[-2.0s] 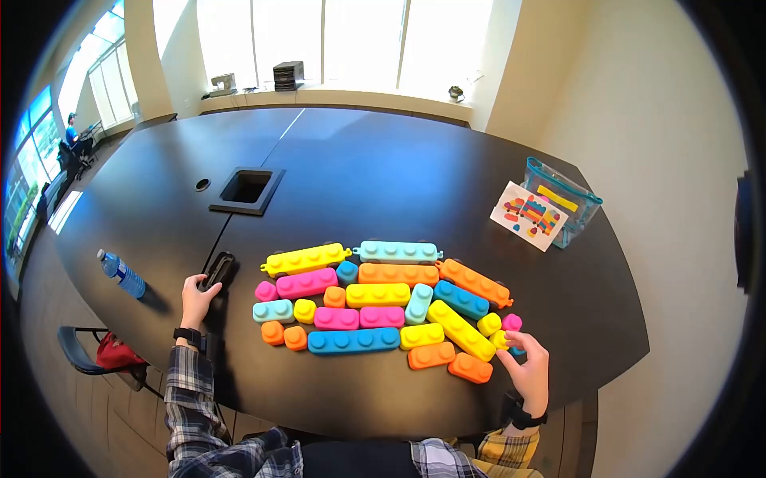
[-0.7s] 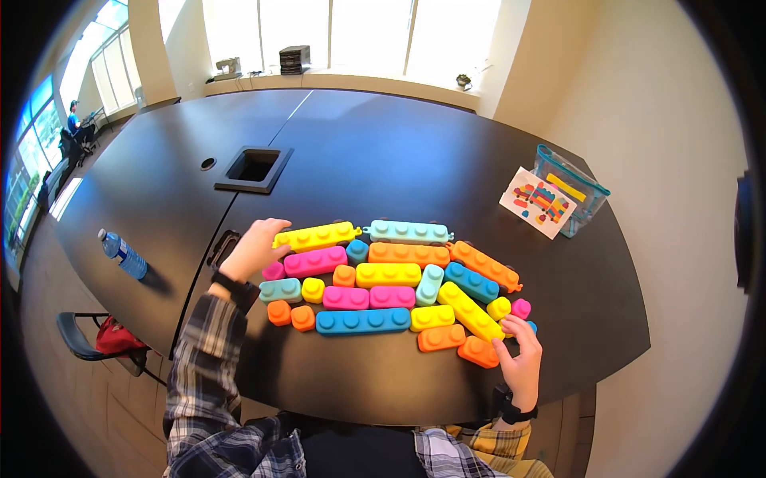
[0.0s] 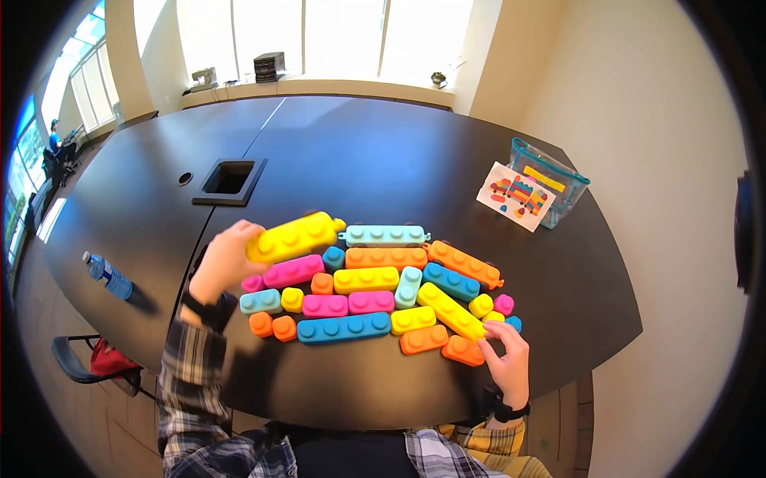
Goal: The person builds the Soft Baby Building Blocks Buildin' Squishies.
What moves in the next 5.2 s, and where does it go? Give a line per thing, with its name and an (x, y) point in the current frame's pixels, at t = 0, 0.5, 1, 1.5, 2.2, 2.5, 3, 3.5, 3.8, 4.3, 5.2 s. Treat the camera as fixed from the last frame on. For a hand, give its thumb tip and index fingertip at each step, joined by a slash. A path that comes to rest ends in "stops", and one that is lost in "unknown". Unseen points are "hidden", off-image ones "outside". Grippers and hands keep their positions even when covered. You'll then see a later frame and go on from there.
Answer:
yellow wheeled base block: (293, 238) (376, 360) (381, 367) stops
pink one-stud block: (253, 283) (253, 283) (253, 283) (253, 283) (253, 283) (251, 282) (319, 352) (341, 364) stops
left hand: (266, 262)/(262, 233) (340, 377)/(343, 348) (354, 382)/(356, 356) (353, 376)/(354, 347) (236, 282)/(249, 269) (243, 286)/(248, 272) (316, 360)/(317, 338) (340, 370)/(343, 352) (345, 375)/(350, 352) (348, 375)/(353, 353) (340, 372)/(342, 352)
right hand: (479, 339)/(486, 323) (433, 366)/(437, 347) (415, 378)/(413, 358) stops

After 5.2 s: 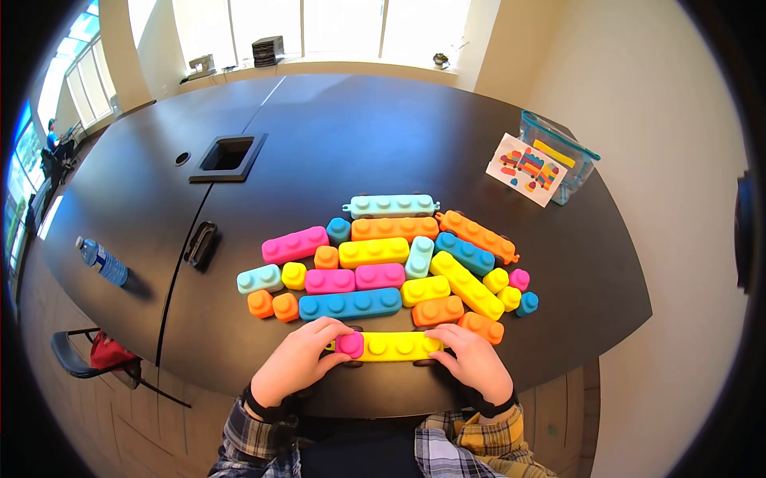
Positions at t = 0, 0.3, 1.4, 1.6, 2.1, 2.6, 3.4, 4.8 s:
pink three-stud block: (296, 245) (296, 245) (397, 326) (403, 328) (403, 341) (402, 341) (402, 332) (406, 332)
yellow one-stud block: (293, 275) (293, 275) (293, 275) (293, 275) (293, 275) (293, 275) (293, 275) (376, 332)
left hand: (347, 353)/(349, 331) (286, 274)/(282, 250) (361, 332)/(367, 304) (361, 343)/(360, 304) (354, 356)/(353, 330) (354, 357)/(352, 330) (350, 344)/(347, 318) (372, 349)/(378, 314)
right hand: (432, 353)/(430, 333) (432, 354)/(430, 334) (412, 347)/(414, 302) (419, 350)/(420, 309) (421, 358)/(417, 326) (419, 359)/(415, 328) (428, 340)/(432, 315) (424, 339)/(427, 316)

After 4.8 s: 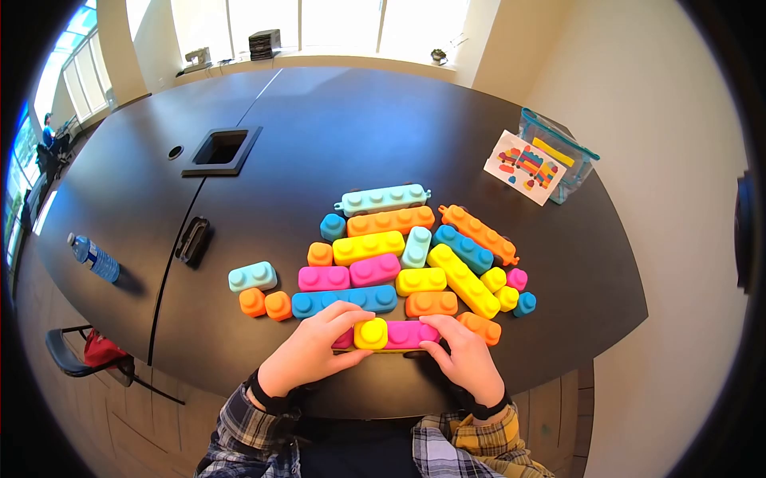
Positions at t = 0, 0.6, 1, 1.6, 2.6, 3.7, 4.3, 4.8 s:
pink three-stud block: (403, 335) (402, 335) (400, 337) (392, 335) (383, 345) stops
yellow one-stud block: (371, 333) (368, 334) (365, 334) (356, 333) stops
light blue two-stud block: (415, 247) (415, 247) (415, 247) (415, 247) (414, 246) (402, 328) stops
left hand: (367, 350)/(374, 315) (366, 350)/(370, 316) (368, 347)/(370, 316) (357, 348)/(358, 311) (354, 347)/(355, 317) (357, 343)/(359, 312) (354, 342)/(358, 311) unknown
right hand: (421, 340)/(424, 317) (419, 341)/(421, 317) (416, 342)/(418, 317) (410, 344)/(412, 318) (405, 256)/(421, 243) (407, 341)/(402, 312) (408, 343)/(407, 310) (417, 340)/(416, 312)

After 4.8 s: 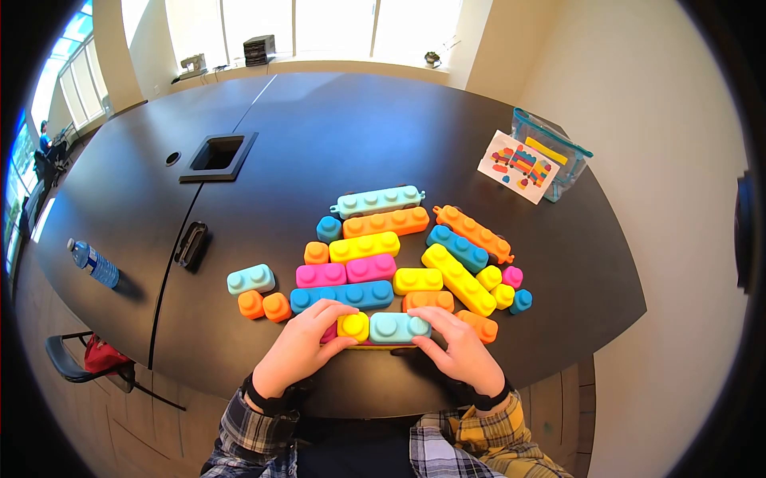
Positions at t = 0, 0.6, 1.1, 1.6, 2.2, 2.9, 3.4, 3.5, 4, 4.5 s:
yellow wheeled base block: (376, 348) (374, 347) (366, 347) (361, 347) (384, 347) (357, 348) (356, 349) (355, 349) (359, 348) (363, 348)
orange one-stud block: (251, 305) (251, 305) (250, 304) (291, 303) (379, 324) stops
orange one-stud block: (276, 307) (276, 307) (276, 307) (276, 307) (276, 307) (276, 307) (279, 288) (326, 293) (410, 310) (412, 325)
right hand: (413, 338)/(412, 310) (411, 338)/(410, 308) (410, 339)/(407, 308) (408, 339)/(405, 309) (406, 340)/(403, 309) (404, 340)/(401, 310) (404, 338)/(401, 304) (405, 332)/(406, 290) (415, 324)/(420, 284) (416, 342)/(415, 312)

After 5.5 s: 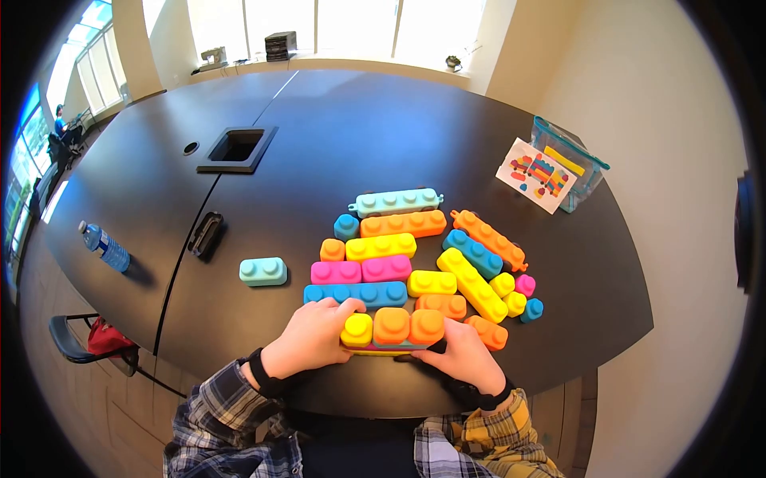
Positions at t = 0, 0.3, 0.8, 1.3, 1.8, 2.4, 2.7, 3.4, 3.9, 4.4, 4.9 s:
yellow wheeled base block: (375, 353) (356, 311) (309, 216) (312, 231) (305, 236) stops
pink three-stud block: (385, 347) (363, 307) (310, 207) (314, 225) stops
yellow one-stud block: (357, 330) (310, 294) (283, 200) (287, 215) stops
light blue two-stud block: (405, 344) (374, 300) (316, 192) (320, 208) stops
orange one-stud block: (391, 325) (344, 283) (303, 178) (306, 196) stops
orange one-stud block: (426, 326) (387, 274) (326, 168) (330, 185) stops
light blue wheeled base block: (397, 203) (397, 203) (397, 203) (397, 203) (390, 204) (406, 178) (400, 300) (391, 344) stops
left hand: (346, 348)/(359, 306) (316, 310)/(311, 268) (283, 227)/(272, 189) (290, 240)/(281, 200) (274, 244)/(268, 185) (313, 318)/(308, 292) (338, 344)/(328, 280) (357, 359)/(363, 327) stops
right hand: (413, 350)/(419, 320) (415, 334)/(428, 288) (414, 350)/(415, 321) (458, 252)/(456, 225) (413, 200)/(406, 183) (430, 199)/(426, 170) (432, 326)/(423, 284) (418, 356)/(414, 325) (426, 351)/(426, 331) (441, 242)/(445, 226) (442, 218)/(440, 207)

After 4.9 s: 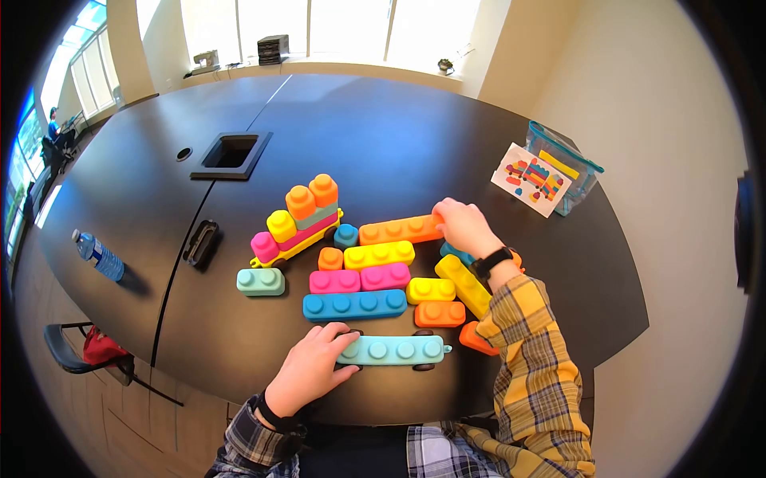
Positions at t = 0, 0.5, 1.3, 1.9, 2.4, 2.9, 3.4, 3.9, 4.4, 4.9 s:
orange four-stud block: (402, 231) (410, 303) (390, 346) (392, 345) (388, 343) (389, 342) (390, 342) (390, 342) (384, 342) (425, 340)
dark blue one-stud block: (531, 313) (531, 313) (531, 313) (531, 313) (531, 313) (531, 313) (531, 313) (530, 312) (437, 321) (345, 341)
left hand: (355, 367)/(358, 335) (347, 350)/(339, 299) (343, 352)/(343, 330) stops
right hand: (439, 224)/(437, 213) (464, 315)/(470, 293) (436, 351)/(438, 330) (434, 353)/(438, 331) (430, 351)/(435, 328) (430, 350)/(433, 324) (431, 350)/(434, 324) (524, 315)/(535, 290) (442, 335)/(447, 300) (349, 354)/(335, 321)

